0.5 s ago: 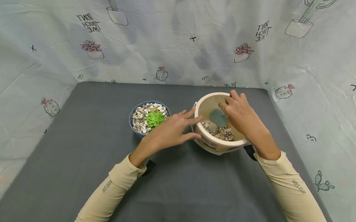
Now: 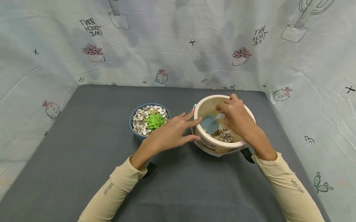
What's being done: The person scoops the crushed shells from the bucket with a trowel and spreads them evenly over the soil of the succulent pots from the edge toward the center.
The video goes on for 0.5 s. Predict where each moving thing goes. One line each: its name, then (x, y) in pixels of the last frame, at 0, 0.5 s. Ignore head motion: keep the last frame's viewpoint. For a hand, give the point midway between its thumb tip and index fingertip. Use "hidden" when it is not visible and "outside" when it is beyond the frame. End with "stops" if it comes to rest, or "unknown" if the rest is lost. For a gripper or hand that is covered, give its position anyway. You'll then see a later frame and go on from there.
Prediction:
right hand: (221, 111) (232, 105)

